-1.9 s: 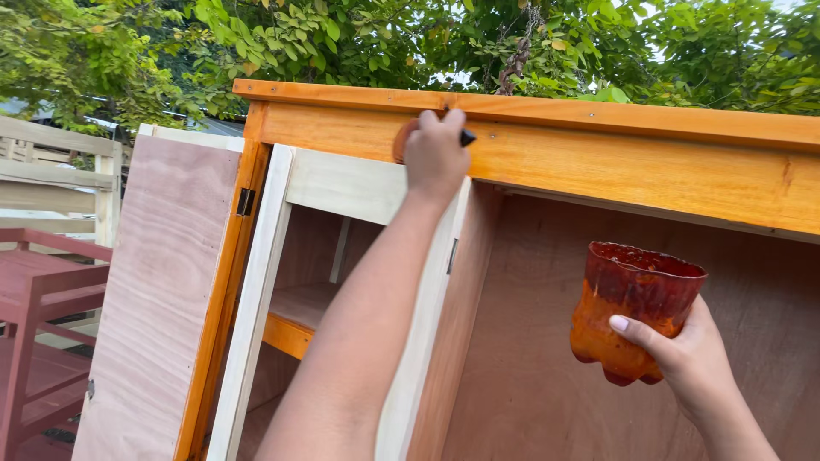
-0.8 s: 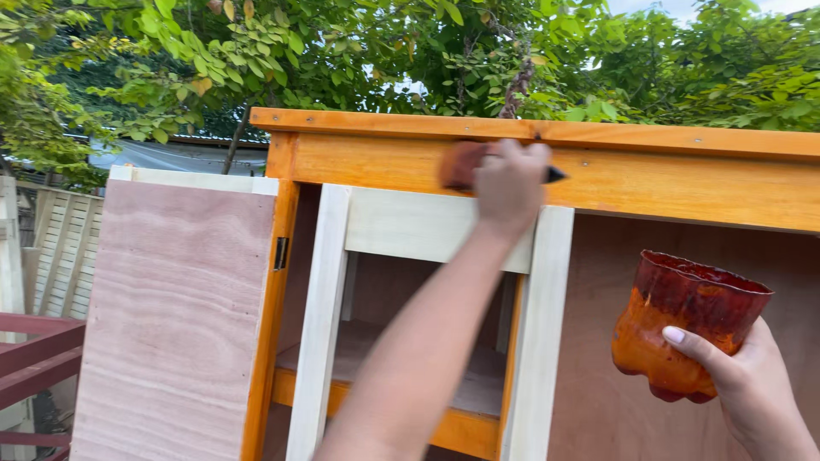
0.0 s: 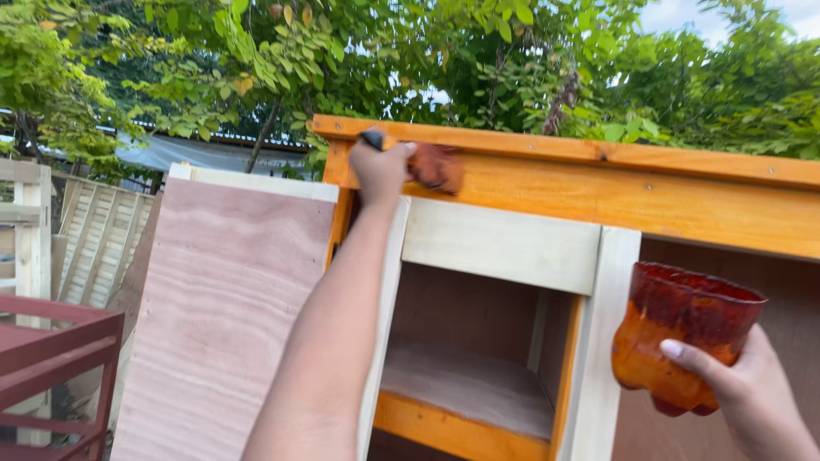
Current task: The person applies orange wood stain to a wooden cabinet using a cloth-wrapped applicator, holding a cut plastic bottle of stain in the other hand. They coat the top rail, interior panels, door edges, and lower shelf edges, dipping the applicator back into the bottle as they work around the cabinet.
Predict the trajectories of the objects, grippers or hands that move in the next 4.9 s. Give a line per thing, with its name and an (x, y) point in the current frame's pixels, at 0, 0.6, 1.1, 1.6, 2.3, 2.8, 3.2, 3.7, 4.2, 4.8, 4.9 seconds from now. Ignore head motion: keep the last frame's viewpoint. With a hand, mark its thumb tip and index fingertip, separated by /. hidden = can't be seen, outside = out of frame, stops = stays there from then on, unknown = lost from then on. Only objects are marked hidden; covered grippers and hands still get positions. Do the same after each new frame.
cloth-wrapped paintbrush: (418, 161) (318, 131) (503, 180) outside outside (622, 194) outside outside outside outside outside
cut plastic bottle of stain: (684, 337) (681, 341) outside outside outside outside outside outside outside outside outside
left hand: (412, 141)/(395, 137) (324, 129)/(316, 127) (543, 179)/(542, 167) outside outside/(809, 198) (630, 209)/(650, 197) outside outside outside outside outside
right hand: (675, 350)/(687, 319) (669, 349)/(688, 314) outside outside outside outside outside outside outside outside outside

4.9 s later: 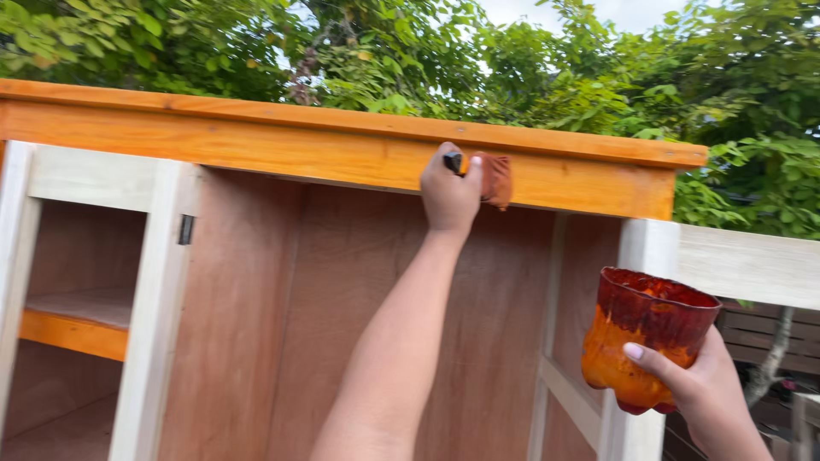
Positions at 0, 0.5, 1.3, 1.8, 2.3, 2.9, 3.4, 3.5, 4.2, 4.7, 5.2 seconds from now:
cloth-wrapped paintbrush: (482, 174) (245, 159) (409, 212) (396, 367) (389, 402) (407, 423) (432, 391) (415, 374) (223, 217) (227, 195) (264, 186)
cut plastic bottle of stain: (647, 339) (473, 322) (479, 354) (412, 411) (409, 454) (441, 445) (456, 424) (456, 415) (419, 359) (401, 364) (451, 374)
left hand: (474, 153)/(458, 160) (238, 146)/(221, 149) (412, 203)/(400, 210) (412, 371)/(407, 353) (391, 415)/(394, 400) (391, 407)/(391, 404) (383, 402)/(400, 380) (376, 382)/(387, 357) (241, 240)/(229, 240) (240, 213)/(234, 214) (283, 203)/(280, 204)
right hand: (634, 345)/(651, 313) (455, 329)/(487, 294) (463, 362)/(496, 328) (393, 441)/(434, 371) outside/(426, 417) (416, 459)/(457, 399) (440, 448)/(475, 386) (440, 440)/(470, 377) (401, 376)/(430, 333) (382, 384)/(416, 337) (433, 390)/(466, 344)

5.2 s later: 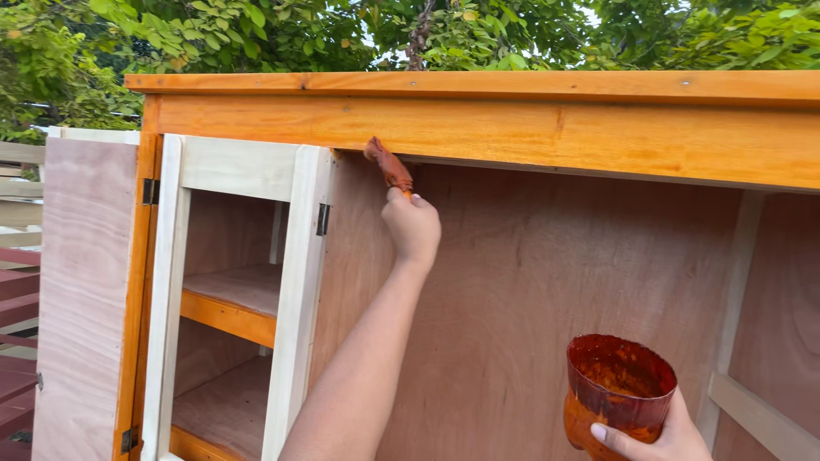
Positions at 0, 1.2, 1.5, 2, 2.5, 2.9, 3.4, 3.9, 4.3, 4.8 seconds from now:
cloth-wrapped paintbrush: (393, 173) (543, 183) (504, 207) (550, 209) (680, 215) (569, 198) (622, 199) (597, 196) outside outside
cut plastic bottle of stain: (616, 400) outside (745, 452) (753, 441) outside outside outside outside outside outside
left hand: (414, 192)/(409, 193) (569, 199)/(566, 203) (515, 217)/(519, 227) (563, 234)/(565, 241) (701, 247)/(692, 249) (584, 220)/(577, 224) (653, 219)/(639, 211) (621, 219)/(615, 221) outside outside/(812, 267)
right hand: (596, 418)/(630, 362) outside/(795, 439) outside/(758, 409) (732, 458)/(768, 402) outside outside outside outside outside outside

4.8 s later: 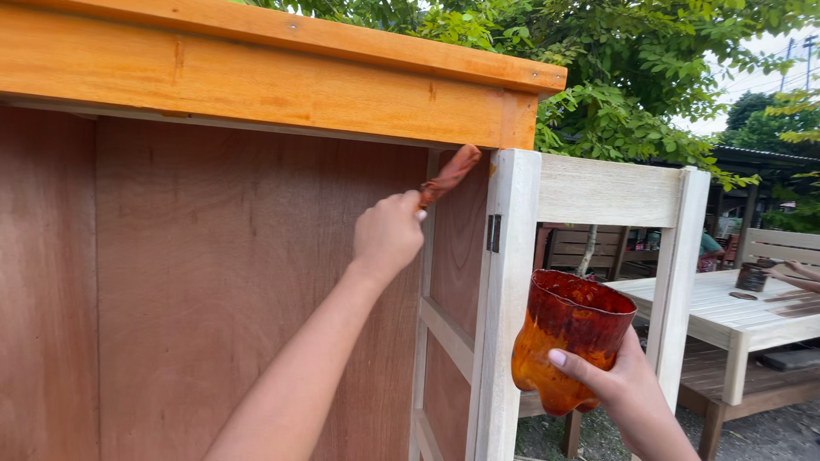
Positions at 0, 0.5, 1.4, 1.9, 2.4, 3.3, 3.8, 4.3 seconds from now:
cloth-wrapped paintbrush: (443, 181) (457, 161) (194, 168) (448, 196) (495, 189) (435, 326) outside outside
cut plastic bottle of stain: (570, 341) (553, 337) (492, 337) (551, 373) (550, 381) outside outside outside
left hand: (419, 214)/(415, 209) (431, 185)/(426, 186) (201, 202)/(188, 201) (430, 230)/(431, 220) (469, 230)/(473, 198) (397, 334)/(403, 320) outside outside
right hand: (553, 346)/(589, 317) (538, 341)/(567, 310) (477, 341)/(504, 311) (539, 384)/(558, 338) (531, 391)/(572, 352) outside/(557, 434) outside outside

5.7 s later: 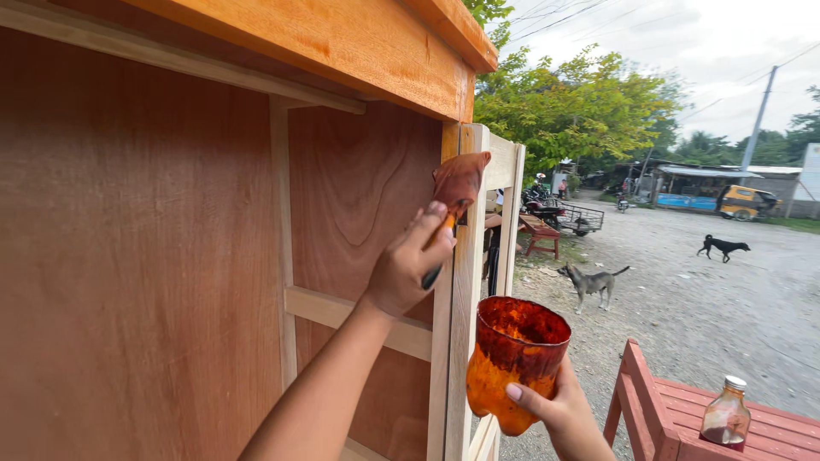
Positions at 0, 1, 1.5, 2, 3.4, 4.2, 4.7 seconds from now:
cloth-wrapped paintbrush: (452, 201) (446, 207) (433, 162) (431, 287) (439, 282) (457, 319) (447, 196)
cut plastic bottle of stain: (515, 364) (547, 353) (528, 327) (514, 357) (573, 393) (560, 399) (562, 406)
left hand: (462, 225)/(461, 220) (455, 231)/(456, 226) (446, 174)/(443, 169) (427, 315)/(423, 318) (448, 279)/(441, 283) (450, 351)/(454, 349) (470, 160)/(453, 161)
right hand: (514, 386)/(530, 337) (541, 373)/(560, 336) (523, 343)/(539, 308) (509, 375)/(524, 339) (569, 415)/(588, 371) (554, 421)/(571, 381) (559, 429)/(576, 385)

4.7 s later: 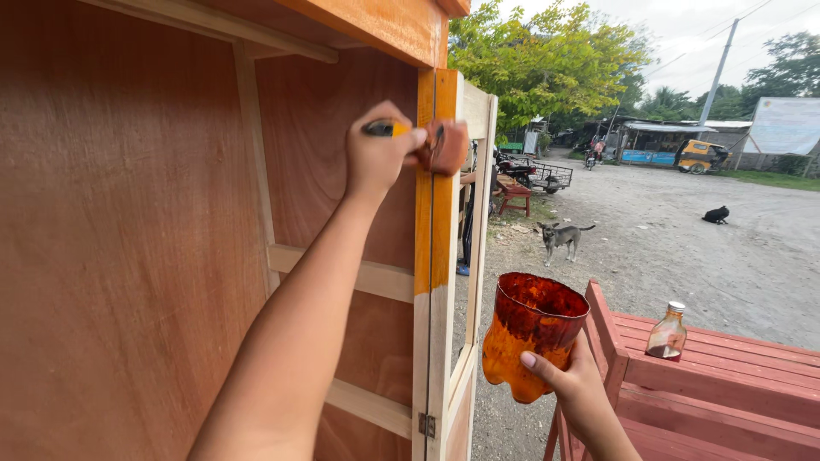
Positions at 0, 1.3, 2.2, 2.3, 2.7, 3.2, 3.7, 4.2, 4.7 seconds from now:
cloth-wrapped paintbrush: (425, 142) (413, 291) (417, 321) (417, 328) (423, 367) (428, 414) (429, 414) (399, 234) (387, 243)
cut plastic bottle of stain: (532, 334) (498, 366) (508, 389) (504, 393) (498, 405) (523, 435) (502, 443) (495, 401) (488, 391)
left hand: (446, 105)/(430, 106) (413, 290)/(407, 283) (411, 320)/(406, 319) (411, 337)/(406, 339) (433, 363)/(436, 373) (432, 411)/(450, 421) (433, 410)/(442, 413) (406, 225)/(400, 228) (378, 241)/(375, 242)
right hand: (528, 352)/(543, 317) (492, 387)/(510, 351) (503, 407)/(521, 369) (500, 411)/(515, 373) (491, 422)/(512, 385) (519, 455)/(536, 409) (496, 460)/(514, 416) (491, 419)/(511, 378) (484, 407)/(501, 368)

